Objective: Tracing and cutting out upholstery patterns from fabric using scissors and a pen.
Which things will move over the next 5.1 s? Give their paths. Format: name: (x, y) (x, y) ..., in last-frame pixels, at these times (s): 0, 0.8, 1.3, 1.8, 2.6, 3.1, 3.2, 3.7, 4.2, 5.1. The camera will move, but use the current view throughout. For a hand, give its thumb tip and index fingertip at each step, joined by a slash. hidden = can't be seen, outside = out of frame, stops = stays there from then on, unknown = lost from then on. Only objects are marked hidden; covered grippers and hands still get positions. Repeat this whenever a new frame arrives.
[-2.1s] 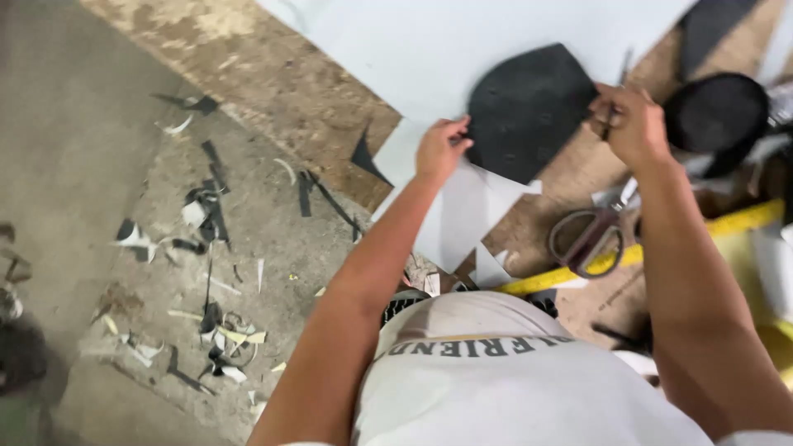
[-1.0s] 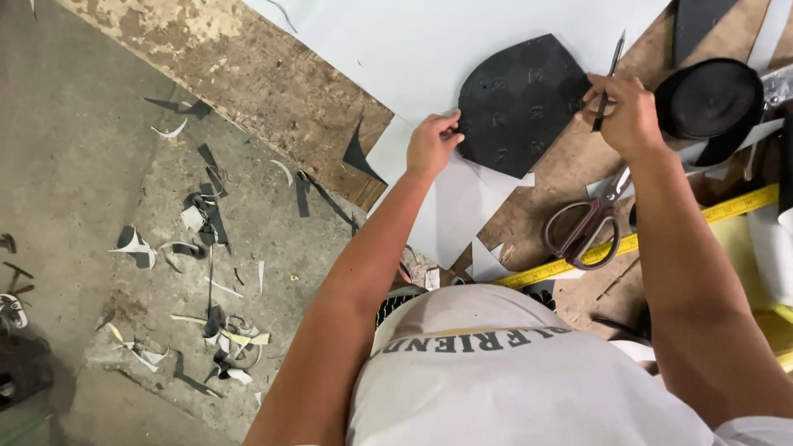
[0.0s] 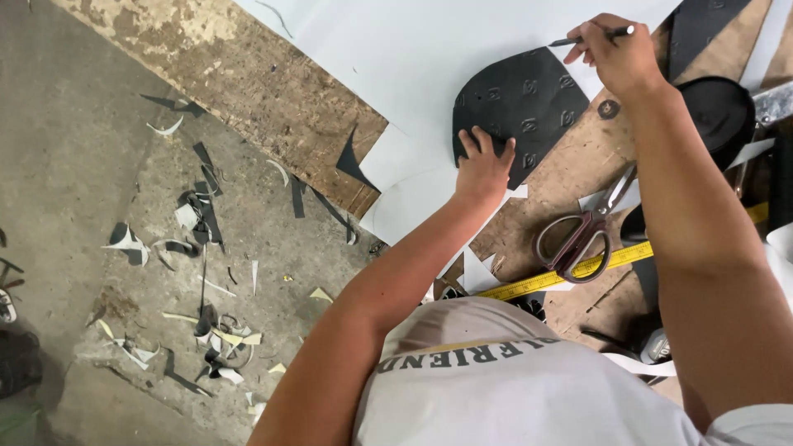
black pen: (592, 37) (557, 130) (496, 201) (576, 199) (455, 99) (476, 54) (453, 97) (474, 51) (565, 32) (644, 139)
left hand: (507, 180)/(511, 139) (563, 168)/(552, 155) (508, 131)/(508, 142) (527, 148)/(524, 144) (517, 174)/(524, 163) (509, 178)/(512, 176) (509, 177)/(514, 172) (504, 180)/(514, 170) (498, 182)/(511, 169) (461, 225)/(484, 196)
right hand: (584, 29)/(570, 34) (527, 125)/(525, 121) (488, 201)/(483, 197) (553, 209)/(552, 191) (445, 118)/(470, 122) (461, 74)/(484, 85) (442, 118)/(463, 118) (458, 68)/(472, 79) (551, 35)/(559, 37) (791, 166)/(788, 166)

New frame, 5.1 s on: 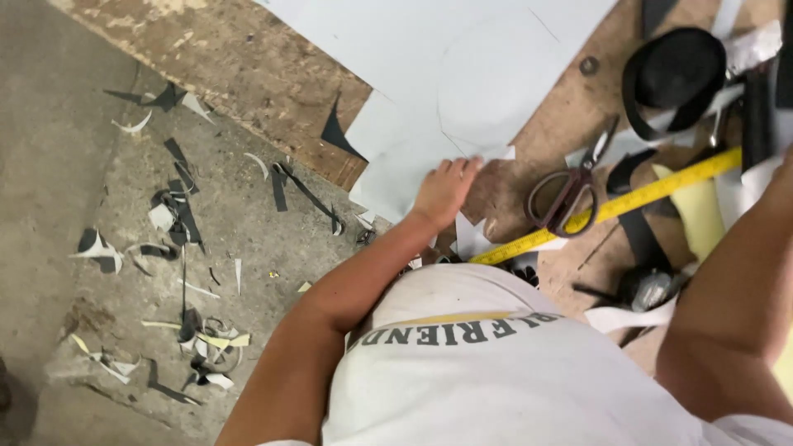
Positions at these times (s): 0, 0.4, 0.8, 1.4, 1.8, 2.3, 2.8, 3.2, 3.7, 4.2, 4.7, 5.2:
black pen: (631, 88) (662, 130) (623, 159) (623, 159) (623, 159) (623, 159) (623, 159) (623, 159) (623, 159) (623, 159) (623, 159) hidden
maroon-handled scissors: (577, 182) (577, 182) (576, 182) (511, 233) (501, 216) (486, 202) (466, 170) (431, 147) (431, 146) (519, 210) (424, 235) (396, 234)
large white fabric sheet: (446, 62) (446, 62) (446, 62) (446, 62) (446, 62) (446, 62) (452, 76) (458, 55) outside stops
rounded white fabric piece: hidden hidden hidden hidden hidden hidden hidden (390, 178) (356, 209) (397, 160) (429, 120) (403, 122)
left hand: (456, 191)/(477, 159) (458, 193)/(473, 177) (465, 195)/(468, 192) (466, 197)/(465, 202) (464, 197)/(465, 204) (462, 202)/(459, 211) (457, 211)/(457, 214) (449, 223)/(452, 219) (316, 220)/(325, 208) unknown
right hand: (769, 107)/(766, 106) (641, 173)/(654, 130) (545, 219)/(594, 182) (498, 236)/(501, 234) (490, 221)/(495, 220) (475, 200)/(489, 211) (454, 176)/(467, 180) (411, 154)/(435, 159) (407, 147)/(429, 160) (505, 201)/(503, 222) (420, 221)/(417, 230) (396, 222)/(379, 232)

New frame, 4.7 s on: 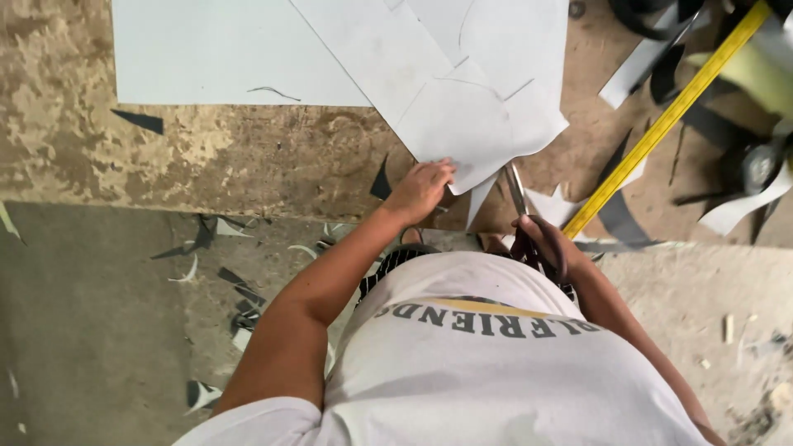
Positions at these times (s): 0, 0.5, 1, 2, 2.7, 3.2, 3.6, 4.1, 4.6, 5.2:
maroon-handled scissors: (527, 223) (498, 236) (491, 230) (477, 220) (467, 212) (445, 223) (438, 217) (437, 210) (433, 189) (427, 152)
rounded white fabric piece: (465, 126) (443, 140) (443, 140) (428, 161) (410, 174) (371, 178) (372, 182) (376, 187) (373, 187) (367, 187)
left hand: (448, 184)/(452, 182) (456, 205)/(456, 196) (484, 194)/(484, 192) (456, 221)/(453, 213) (427, 245)/(427, 237) (429, 204)/(415, 187) (424, 207)/(420, 203) (423, 216)/(419, 209) (421, 224)/(415, 216) (407, 230)/(410, 217)
right hand: (515, 213)/(508, 225) (490, 226)/(474, 244) (478, 214)/(471, 224) (470, 208)/(464, 222) (456, 201)/(459, 223) (431, 213)/(437, 236) (420, 209)/(430, 230) (422, 199)/(432, 222) (418, 180)/(430, 196) (416, 169)/(440, 169)

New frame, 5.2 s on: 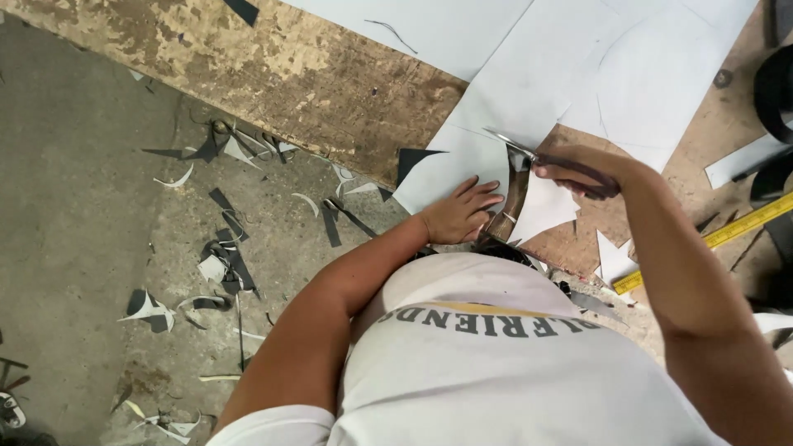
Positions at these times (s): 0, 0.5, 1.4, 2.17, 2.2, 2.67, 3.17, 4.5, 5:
maroon-handled scissors: (551, 162) (548, 163) (519, 145) (546, 146) (551, 155) (677, 242) (688, 211) outside (736, 188)
rounded white fabric piece: (458, 171) (455, 170) (452, 172) (469, 141) (480, 137) (593, 201) (612, 192) hidden hidden
white fabric offcut strip: (527, 68) (527, 68) (527, 68) (527, 68) (527, 68) (527, 68) (526, 65) outside outside
left hand: (485, 230)/(488, 218) (485, 230)/(485, 219) (484, 233)/(485, 221) (498, 197)/(495, 189) (510, 200)/(508, 191) (517, 101)/(511, 64) (502, 99)/(489, 79) (651, 167)/(669, 136) (666, 169)/(668, 138)
right hand: (533, 174)/(554, 184) (530, 175)/(536, 169) (503, 163)/(512, 157) (517, 149)/(529, 140) (527, 151)/(537, 147) (650, 243)/(675, 233) (661, 219)/(695, 201) outside (719, 168)/(705, 195)

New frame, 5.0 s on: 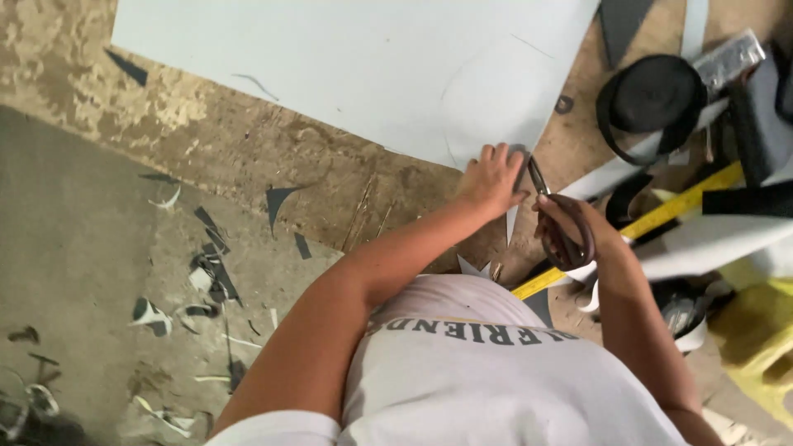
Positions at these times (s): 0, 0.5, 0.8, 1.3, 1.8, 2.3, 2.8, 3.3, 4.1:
maroon-handled scissors: (554, 213) (549, 214) (579, 212) (579, 212) (558, 223) (518, 222) (514, 225) (490, 208) (461, 148)
large white fabric sheet: (384, 62) (387, 78) (396, 107) (375, 132) (365, 142) (363, 134) stops
left hand: (520, 191)/(516, 161) (475, 189)/(485, 190) (477, 213)/(485, 212) (469, 250)/(470, 233) (460, 261)/(470, 243) (448, 265)/(461, 251) (446, 268)/(459, 253) (445, 268)/(459, 254) (448, 271)/(465, 257)
right hand: (533, 195)/(533, 219) (546, 206)/(536, 226) (570, 207)/(564, 227) (563, 216)/(568, 224) (538, 231)/(549, 237) (501, 231)/(512, 232) (504, 226)/(513, 238) (476, 208)/(488, 218) (458, 171)/(460, 164)

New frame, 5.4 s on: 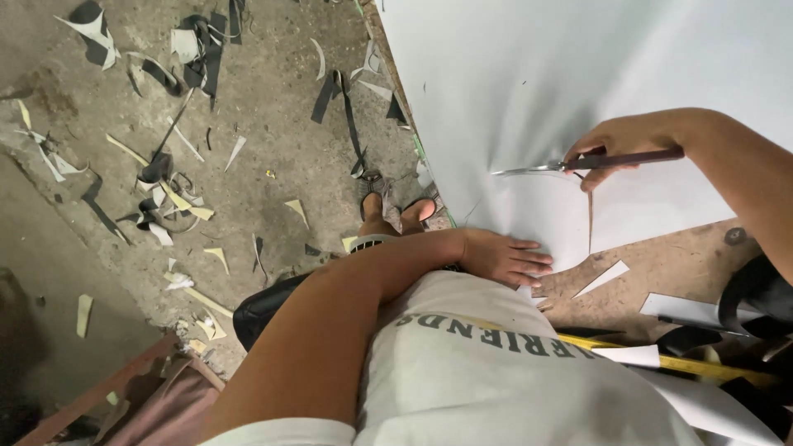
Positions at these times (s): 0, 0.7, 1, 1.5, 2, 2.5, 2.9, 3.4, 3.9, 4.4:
maroon-handled scissors: (585, 162) (530, 167) (511, 175) (542, 181) (621, 374) (533, 277) (481, 187) (477, 172) (482, 145) (484, 147)
rounded white fabric piece: (533, 221) (533, 221) (533, 221) (548, 230) (580, 199) (604, 70) (573, 69) (567, 43) (566, 46) (567, 51)
left hand: (517, 286)/(541, 284) (516, 289)/(539, 285) (516, 293)/(540, 292) (524, 292)/(546, 286) (563, 204)/(581, 184) (558, 110)/(547, 112) (512, 62)/(500, 62) (523, 85)/(517, 81) (520, 118)/(500, 120) (514, 126)/(500, 122)
right hand: (581, 190)/(567, 179) (531, 198)/(521, 173) (511, 209)/(501, 178) (530, 212)/(529, 179) (620, 362)/(605, 371) (532, 263)/(527, 256) (495, 166)/(472, 177) (507, 157)/(474, 150) (509, 125)/(469, 131) (511, 127)/(467, 128)

